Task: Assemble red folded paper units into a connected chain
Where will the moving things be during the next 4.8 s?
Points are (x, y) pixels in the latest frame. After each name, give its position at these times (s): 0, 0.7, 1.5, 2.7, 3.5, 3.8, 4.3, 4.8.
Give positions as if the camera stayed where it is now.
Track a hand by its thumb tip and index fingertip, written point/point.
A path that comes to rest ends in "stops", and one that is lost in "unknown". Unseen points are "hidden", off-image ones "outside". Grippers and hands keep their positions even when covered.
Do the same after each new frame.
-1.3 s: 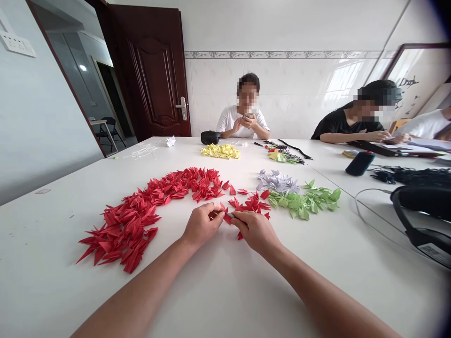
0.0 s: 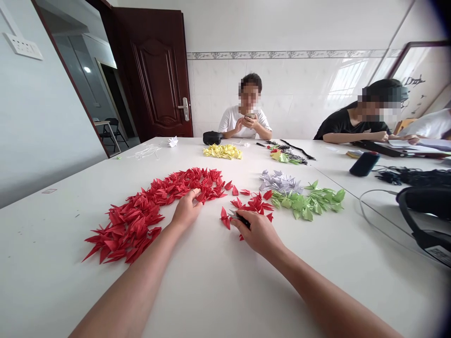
red folded paper unit: (200, 197) (214, 197) (224, 211) (224, 213) (215, 200) (221, 213) (222, 218) (222, 218)
left hand: (202, 202)/(201, 189) (212, 201)/(213, 194) (217, 212)/(223, 207) (220, 213)/(227, 209) (212, 200)/(213, 199) (221, 207)/(223, 210) (207, 201)/(208, 190) (208, 203)/(208, 190)
right hand: (235, 219)/(235, 225) (231, 222)/(229, 223) (235, 217)/(229, 215) (235, 218)/(229, 218) (240, 212)/(236, 210) (238, 213)/(235, 210) (238, 214)/(235, 210) (237, 216)/(233, 213)

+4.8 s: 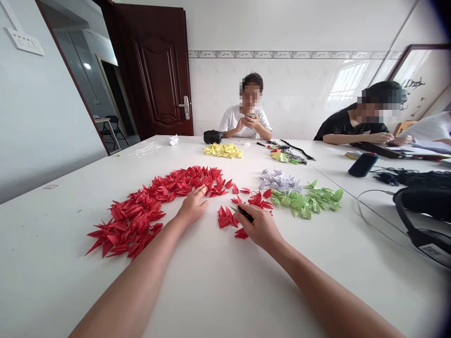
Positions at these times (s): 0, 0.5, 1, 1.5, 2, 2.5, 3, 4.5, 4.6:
red folded paper unit: (208, 192) (214, 199) (226, 210) (226, 211) (225, 209) (226, 214) (224, 211) (230, 271) (230, 271)
left hand: (209, 200)/(209, 188) (221, 202)/(220, 193) (225, 205)/(230, 205) (223, 206)/(227, 205) (222, 205)/(228, 209) (225, 208)/(229, 208) (223, 204)/(227, 206) (227, 222)/(224, 224) (230, 238)/(226, 237)
right hand: (237, 213)/(233, 211) (236, 212)/(233, 208) (235, 213)/(229, 214) (234, 214)/(228, 216) (234, 215)/(225, 214) (234, 216)/(227, 220) (233, 217)/(228, 221) (237, 214)/(242, 224) (238, 213)/(243, 223)

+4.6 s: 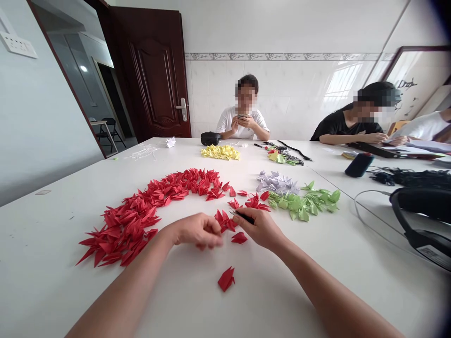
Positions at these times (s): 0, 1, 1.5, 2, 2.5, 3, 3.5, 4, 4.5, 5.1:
black thread snips: (243, 217) (239, 219) (239, 220) (238, 222) (237, 224) (237, 222) (234, 220) (234, 219) (235, 218) (249, 210)
red folded paper unit: (226, 279) (223, 224) (222, 222) stops
left hand: (226, 244)/(222, 242) (224, 218)/(222, 216) (218, 218)/(222, 218) (215, 217)/(222, 204) (215, 218)/(222, 207) (213, 215)/(222, 212) (215, 217)/(225, 214) (216, 217)/(226, 214) (219, 215)/(223, 212) (207, 201)/(210, 194)
right hand: (235, 217)/(240, 227) (232, 220)/(232, 229) (232, 221)/(237, 232) (232, 221)/(238, 231) (231, 223)/(239, 233) (233, 222)/(240, 233) (233, 222)/(241, 232) (233, 221)/(242, 232) (236, 219)/(242, 230) (242, 211)/(249, 219)

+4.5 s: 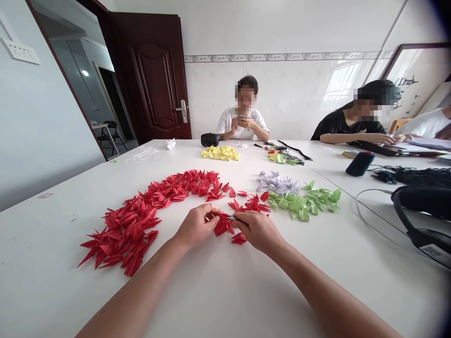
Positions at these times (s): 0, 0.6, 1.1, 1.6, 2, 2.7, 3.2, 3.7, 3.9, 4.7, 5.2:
black thread snips: (235, 219) (249, 211) (248, 211) (231, 224) (233, 224) (235, 219) (234, 220) (233, 220) (233, 220) (240, 219) (245, 214)
red folded paper unit: hidden hidden (208, 195) (207, 213) (217, 214) (222, 216) (221, 216) (222, 217) (222, 217) (216, 212) (220, 216)
left hand: (219, 216)/(223, 213) (207, 202)/(210, 195) (208, 195)/(210, 195) (207, 207)/(202, 209) (217, 209)/(213, 210) (221, 214)/(219, 213) (220, 214)/(218, 208) (221, 215)/(219, 211) (221, 215)/(219, 211) (217, 211)/(214, 211) (205, 198)/(205, 193)
right hand: (236, 220)/(242, 230) (242, 212)/(249, 220) (242, 211)/(248, 219) (227, 226)/(226, 229) (227, 225)/(227, 228) (232, 221)/(234, 228) (232, 221)/(237, 231) (232, 221)/(239, 233) (233, 222)/(239, 233) (234, 220)/(235, 225) (239, 214)/(241, 220)

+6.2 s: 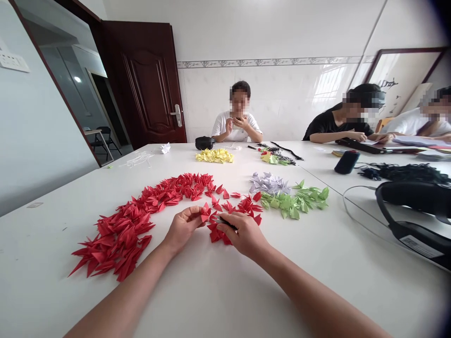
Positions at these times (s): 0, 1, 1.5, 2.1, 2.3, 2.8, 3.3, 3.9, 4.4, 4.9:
black thread snips: (226, 223) (224, 222) (224, 223) (222, 221) (221, 223) (219, 224) (232, 212) (233, 215) (225, 221) (226, 220)
red folded paper unit: (206, 213) (211, 215) (212, 214) (211, 210) (211, 213) (208, 215) (208, 224) (208, 224) hidden hidden
red folded paper unit: hidden hidden hidden hidden hidden hidden hidden (203, 201) (213, 213) (213, 212)
left hand: (207, 215)/(207, 211) (211, 220)/(213, 216) (214, 222)/(214, 217) (210, 218)/(212, 216) (210, 218)/(208, 210) (208, 216)/(207, 210) (201, 203)/(202, 199) (205, 202)/(205, 201) (215, 217)/(214, 213) (216, 217)/(215, 213)
right hand: (221, 223)/(218, 224) (222, 224)/(223, 230) (223, 224)/(223, 230) (223, 223)/(224, 229) (222, 225)/(224, 231) (220, 228)/(220, 230) (228, 212)/(225, 212) (228, 215)/(225, 216) (223, 221)/(220, 222) (224, 220)/(220, 220)

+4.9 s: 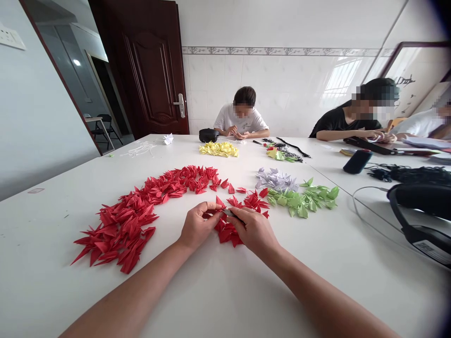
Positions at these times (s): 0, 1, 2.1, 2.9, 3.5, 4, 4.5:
red folded paper unit: hidden hidden (182, 196) (221, 210) (219, 207) (219, 207) (223, 209)
left hand: (223, 212)/(222, 208) (218, 209)/(217, 206) (181, 195)/(184, 192) (225, 214)/(227, 205) (215, 203)/(218, 203) (216, 203)/(220, 206) (220, 207)/(220, 210)

